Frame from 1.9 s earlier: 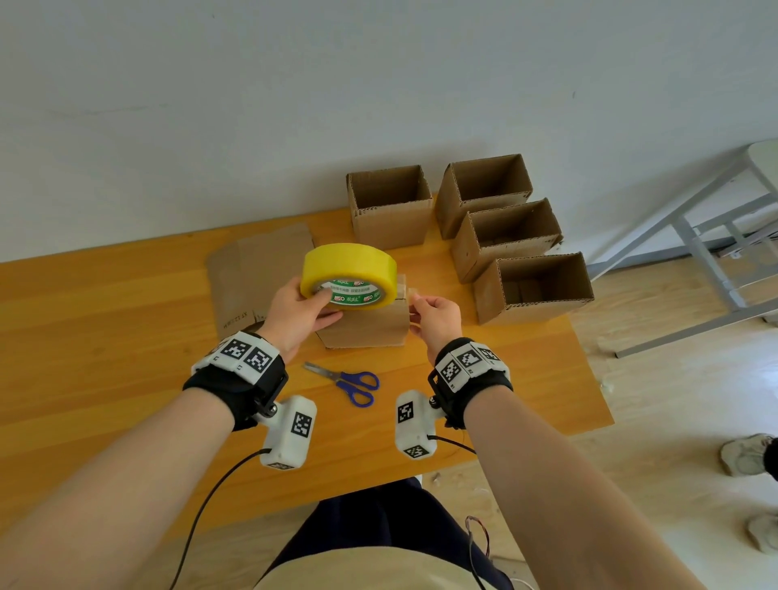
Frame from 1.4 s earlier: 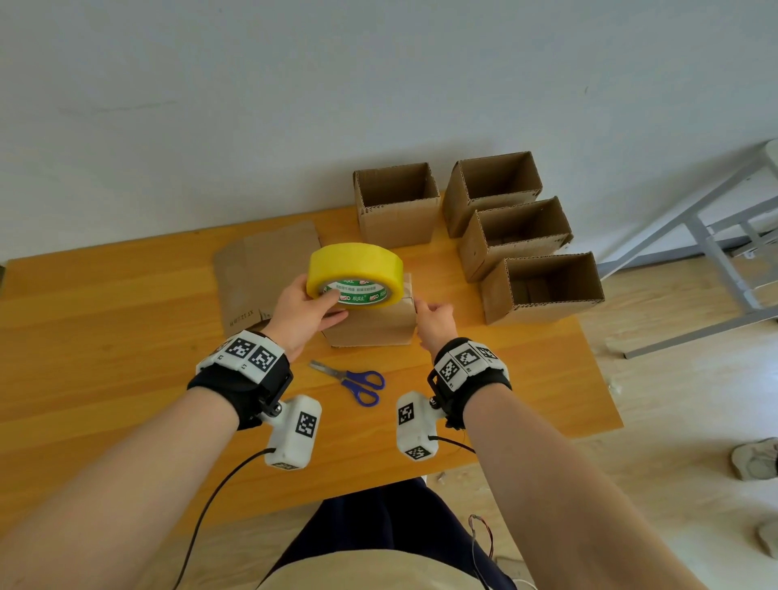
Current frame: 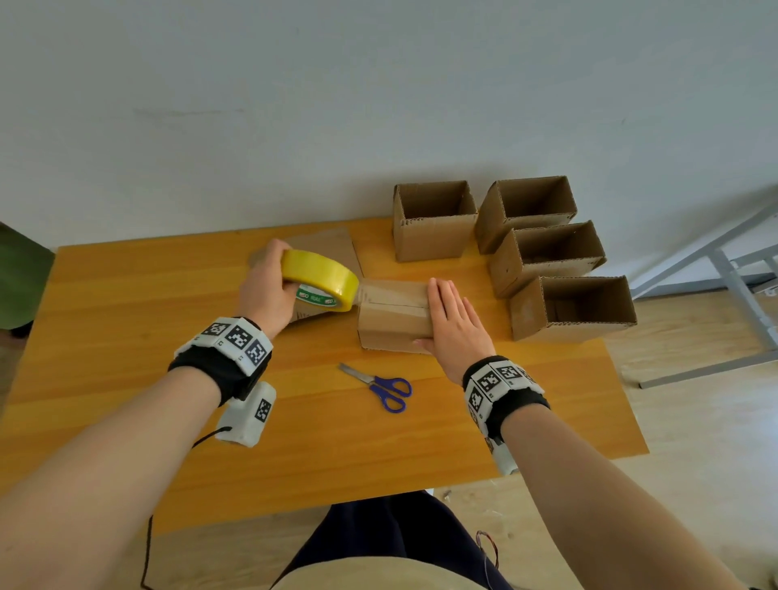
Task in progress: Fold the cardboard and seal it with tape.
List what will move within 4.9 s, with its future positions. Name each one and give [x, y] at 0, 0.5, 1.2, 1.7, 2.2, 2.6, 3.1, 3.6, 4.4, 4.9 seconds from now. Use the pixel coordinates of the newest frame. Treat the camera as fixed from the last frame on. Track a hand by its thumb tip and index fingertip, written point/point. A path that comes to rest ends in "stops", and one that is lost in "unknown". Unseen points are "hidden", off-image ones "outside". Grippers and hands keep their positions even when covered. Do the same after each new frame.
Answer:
yellow tape roll: [319, 281] [319, 285] [323, 276] [326, 278] [324, 291] [312, 305] [317, 314] [319, 335] [313, 342] [305, 346]
small cardboard box: [399, 315] [395, 313] [395, 309] [393, 308] [395, 311] [392, 310] [394, 314] [400, 321] [379, 332] [379, 332]
left hand: [293, 278]/[293, 255] [295, 285]/[292, 263] [297, 273]/[300, 250] [302, 277]/[302, 255] [322, 303]/[313, 280] [318, 312]/[303, 289] [337, 311]/[322, 308] [341, 332]/[348, 306] [336, 335]/[345, 317] [330, 336]/[344, 321]
right hand: [414, 339]/[434, 279] [398, 346]/[424, 272] [371, 333]/[389, 270] [365, 344]/[379, 274] [361, 336]/[368, 282] [365, 337]/[367, 285] [377, 342]/[371, 293] [392, 352]/[388, 307] [400, 393]/[395, 380] [384, 420]/[391, 415]

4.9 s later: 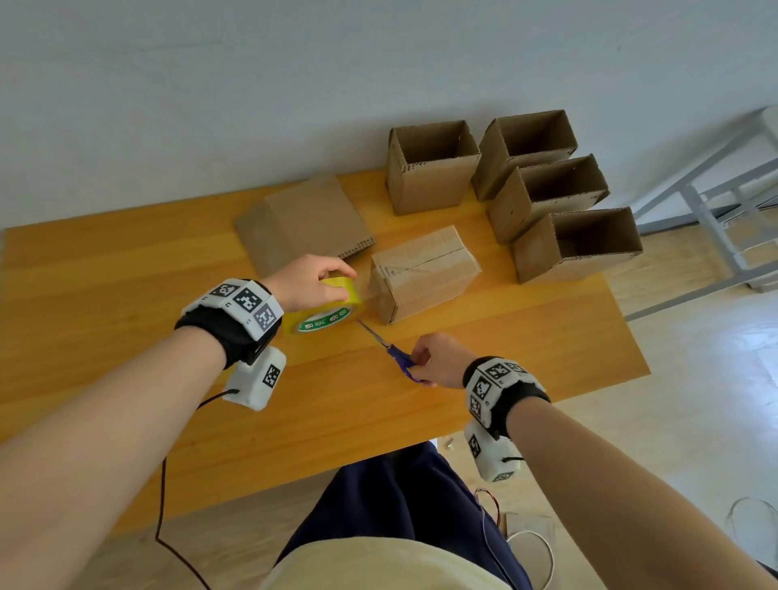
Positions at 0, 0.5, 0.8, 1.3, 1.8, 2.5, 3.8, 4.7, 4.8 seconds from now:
yellow tape roll: [322, 307] [322, 308] [322, 309] [321, 306] [319, 303] [320, 280] [334, 327] [336, 347] [334, 343]
blue-handled scissors: [394, 352] [394, 343] [388, 326] [388, 321] [390, 320] [386, 317] [396, 321] stops
left hand: [347, 293]/[359, 277] [353, 291]/[355, 278] [353, 290]/[355, 278] [352, 287]/[355, 276] [351, 284]/[353, 272] [332, 282]/[342, 269] [345, 337]/[335, 306] [339, 318]/[345, 300] [336, 295]/[355, 257]
right hand: [409, 372]/[413, 367] [384, 351]/[392, 364] [379, 331]/[382, 347] [379, 327]/[383, 345] [385, 330]/[394, 345] [384, 330]/[394, 340] [390, 333]/[404, 341] [395, 336]/[413, 342] [394, 335]/[411, 343]

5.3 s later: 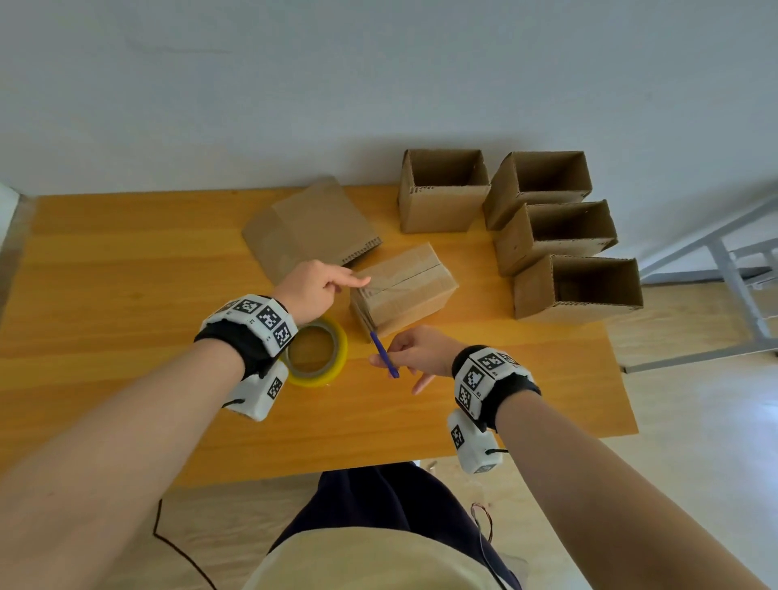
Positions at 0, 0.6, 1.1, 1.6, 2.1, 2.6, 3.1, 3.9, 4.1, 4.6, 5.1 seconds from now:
blue-handled scissors: [377, 342] [387, 350] [386, 352] [385, 355] stops
small cardboard box: [404, 290] [402, 285] [400, 289] [397, 290] [404, 290] [402, 283] [401, 288] [399, 290] [397, 290] [404, 292] [435, 295]
left hand: [331, 283]/[366, 278] [382, 314]/[372, 256] [367, 316]/[366, 253] [355, 306]/[368, 245] [381, 296]/[384, 254] [394, 308]/[379, 259] [370, 267]/[354, 249] [350, 258]/[352, 271] [353, 266]/[374, 278] [363, 260]/[380, 260] [394, 253]/[403, 256]
right hand: [369, 354]/[390, 369] [404, 362]/[412, 352] [400, 364]/[405, 356] [404, 371]/[399, 364] [398, 301]/[402, 284] [393, 305]/[409, 266] [417, 285]/[452, 261] [442, 268]/[438, 281] [447, 268]/[442, 283] [461, 290]/[451, 270] [484, 317]/[483, 290]

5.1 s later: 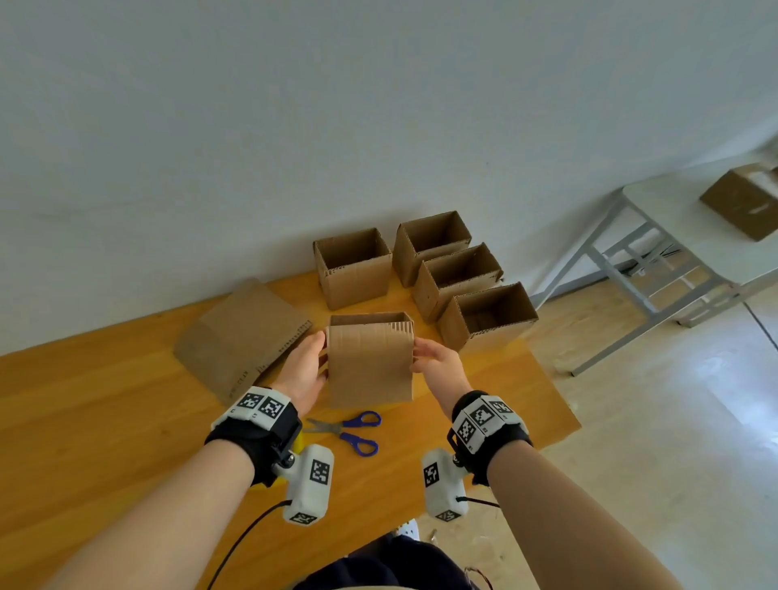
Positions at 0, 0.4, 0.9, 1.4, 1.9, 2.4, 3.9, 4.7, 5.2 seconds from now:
small cardboard box: [370, 358] [374, 335] [374, 315] [380, 315] [385, 312] stops
foldable cardboard box blank: [242, 339] [242, 339] [242, 339] [242, 339] [242, 339] [233, 339] [211, 360] [237, 345] [245, 349]
left hand: [321, 332]/[331, 332] [333, 318]/[332, 309] [344, 313]/[335, 299] [318, 315]/[309, 299] [231, 349]/[224, 333] [187, 374]/[185, 365] [176, 384]/[150, 384] [175, 358]/[184, 344] [184, 350]/[199, 345]
right hand: [414, 365]/[408, 341] [417, 320]/[414, 313] [417, 299]/[414, 290] [394, 293]/[394, 273] [310, 313]/[307, 292] [267, 331]/[274, 309] [267, 338]/[276, 326] [285, 347]/[289, 335] [296, 355]/[291, 336]

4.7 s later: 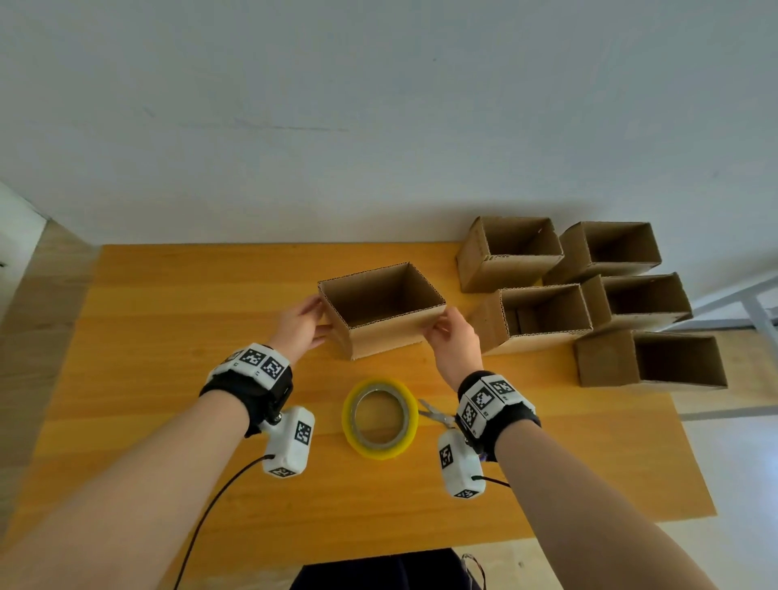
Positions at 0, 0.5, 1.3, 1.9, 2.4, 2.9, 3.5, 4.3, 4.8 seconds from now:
foldable cardboard box blank: [381, 309] [389, 316] [390, 324] [392, 326] [393, 326] [391, 325] [391, 324] [394, 334] [395, 333]
left hand: [324, 305]/[330, 291] [338, 302]/[349, 299] [341, 312]/[337, 308] [361, 317]/[350, 293] [360, 330]/[356, 287] [360, 326]/[363, 280] [352, 315]/[357, 284] [364, 317]/[364, 309] [356, 311]/[348, 305]
right hand: [429, 327]/[432, 313] [438, 338]/[433, 315] [442, 313]/[437, 318] [431, 319]/[433, 308] [425, 328]/[438, 289] [416, 347]/[435, 287] [421, 340]/[426, 311] [421, 327]/[412, 300] [407, 344]/[397, 310]

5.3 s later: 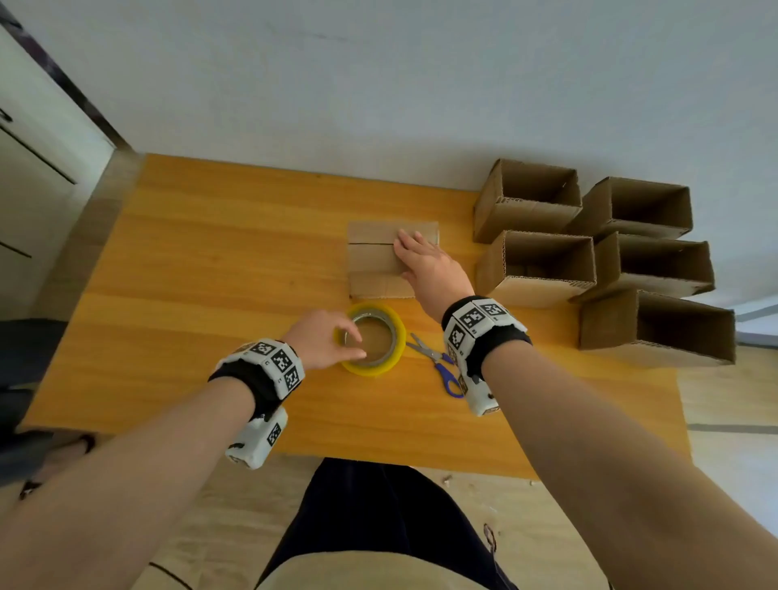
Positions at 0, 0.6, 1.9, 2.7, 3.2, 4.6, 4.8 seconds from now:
yellow tape roll: [372, 339] [371, 336] [328, 218] [345, 216] [360, 218] [352, 200] [364, 208]
left hand: [366, 353]/[361, 341] [357, 364]/[362, 350] [360, 207]/[357, 204] [381, 203]/[373, 203] [402, 201]/[401, 202] [330, 205]/[314, 187] [340, 213]/[341, 200]
right hand: [407, 269]/[394, 233] [409, 269]/[394, 235] [398, 243]/[392, 230] [386, 230]/[380, 237] [408, 217]/[404, 227] [444, 231]/[444, 232] [449, 231]/[448, 231]

